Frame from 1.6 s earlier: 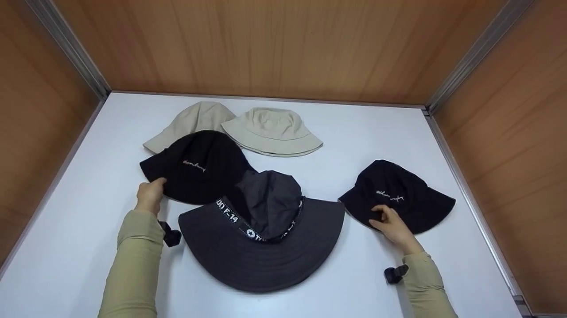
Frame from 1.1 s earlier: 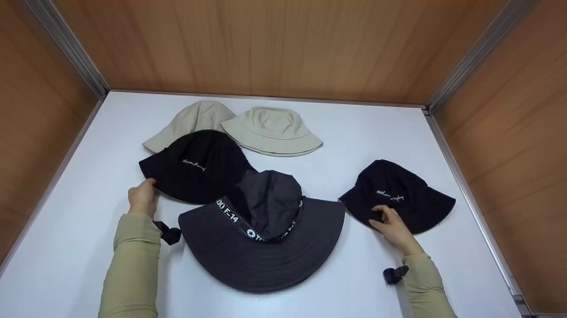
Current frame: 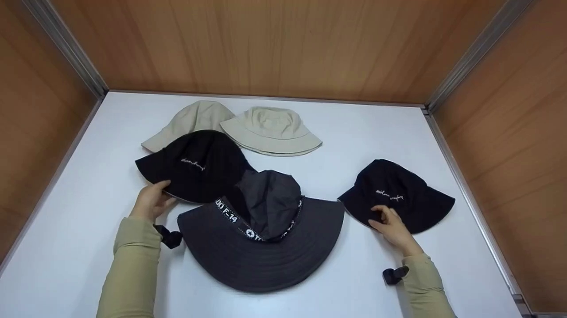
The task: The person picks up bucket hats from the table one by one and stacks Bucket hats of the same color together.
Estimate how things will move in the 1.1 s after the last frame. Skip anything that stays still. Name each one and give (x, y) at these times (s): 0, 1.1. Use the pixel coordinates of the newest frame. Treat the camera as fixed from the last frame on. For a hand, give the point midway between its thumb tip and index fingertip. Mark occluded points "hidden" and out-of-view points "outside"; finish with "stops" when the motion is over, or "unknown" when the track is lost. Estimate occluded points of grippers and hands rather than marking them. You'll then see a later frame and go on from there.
black bucket hat with white script: (194, 165) (175, 146)
left hand: (163, 182) (153, 146)

